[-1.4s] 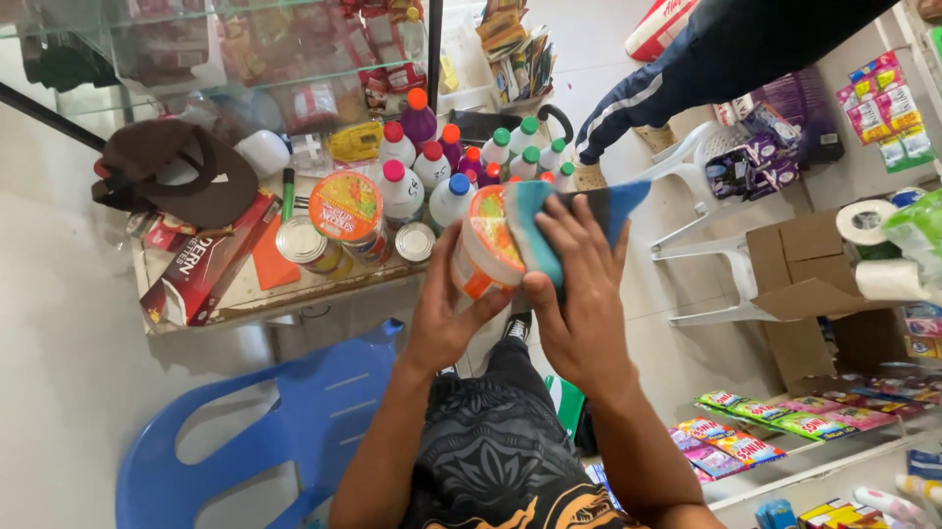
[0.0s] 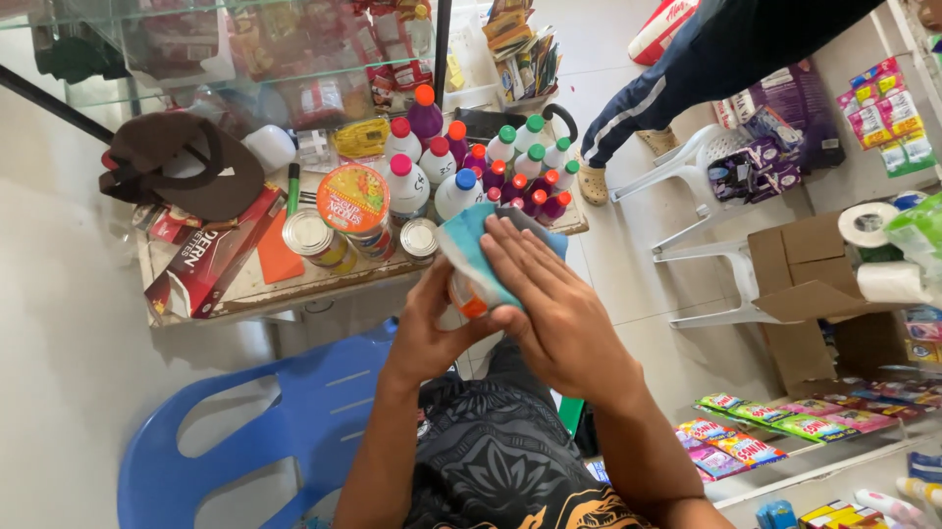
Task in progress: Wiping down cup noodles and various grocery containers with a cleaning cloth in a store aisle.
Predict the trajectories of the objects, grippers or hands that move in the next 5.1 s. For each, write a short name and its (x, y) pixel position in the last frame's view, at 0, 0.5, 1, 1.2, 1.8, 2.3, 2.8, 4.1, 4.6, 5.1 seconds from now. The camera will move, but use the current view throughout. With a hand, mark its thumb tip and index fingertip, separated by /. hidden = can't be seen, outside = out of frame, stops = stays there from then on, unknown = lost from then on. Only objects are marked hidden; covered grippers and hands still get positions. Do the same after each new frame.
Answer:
orange-lidded instant noodle cup: (474, 285) (479, 275) (497, 283) (481, 281) (502, 247) (520, 246) (483, 236) (533, 269) (556, 245) (550, 297)
blue and teal cleaning cloth: (493, 247) (503, 239) (536, 263) (521, 257) (572, 247) (586, 226) (524, 257) (578, 236) (601, 264) (594, 273)
left hand: (502, 328)/(468, 247) (505, 317)/(472, 240) (512, 325)/(491, 260) (509, 329)/(474, 247) (502, 311)/(467, 251) (519, 309)/(477, 222) (466, 274)/(448, 210) (557, 343)/(488, 222) (518, 283)/(509, 210) (545, 311)/(540, 234)
right hand: (492, 316)/(477, 236) (503, 306)/(503, 224) (511, 328)/(496, 257) (524, 313)/(505, 243) (545, 313)/(540, 238) (566, 280)/(565, 216) (564, 275)/(559, 194) (607, 258)/(582, 208) (599, 263)/(621, 201) (613, 261)/(586, 246)

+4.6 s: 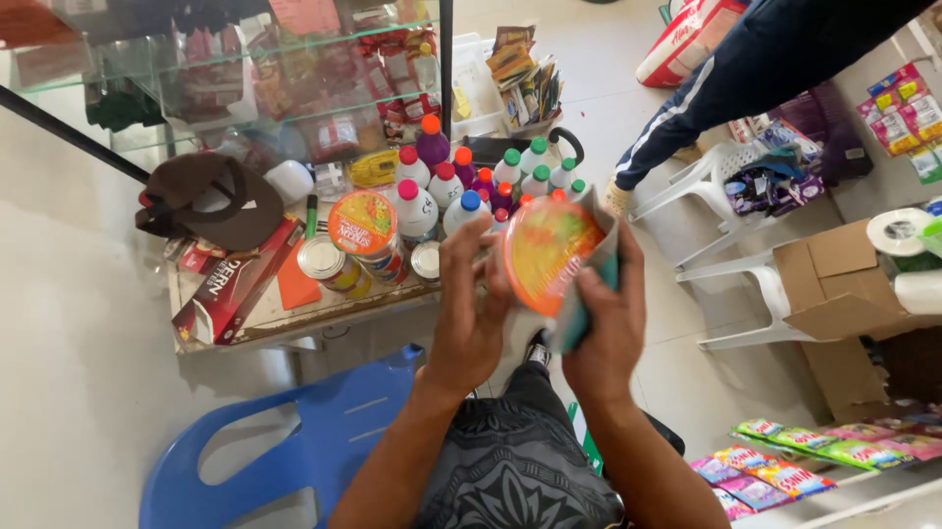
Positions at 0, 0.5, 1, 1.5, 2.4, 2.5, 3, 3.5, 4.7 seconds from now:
orange-lidded instant noodle cup: (548, 257) (543, 308) (505, 294) (491, 272) (567, 265) (558, 258) (537, 262) (519, 276) (513, 257)
blue and teal cleaning cloth: (593, 276) (588, 285) (544, 275) (523, 254) (601, 233) (588, 226) (572, 252) (557, 267) (551, 225)
left hand: (508, 292)/(501, 224) (534, 319)/(532, 246) (523, 295)/(505, 239) (502, 264)/(491, 224) (561, 279)/(545, 217) (549, 269)/(533, 215) (533, 277)/(520, 213) (508, 278)/(515, 220) (517, 324)/(466, 227)
right hand: (590, 274)/(612, 216) (606, 273)/(580, 260) (530, 260)/(528, 231) (518, 234)/(510, 211) (575, 207)/(556, 186) (566, 211)/(545, 192) (579, 217)/(564, 219) (559, 250)/(545, 218) (560, 179)/(549, 201)

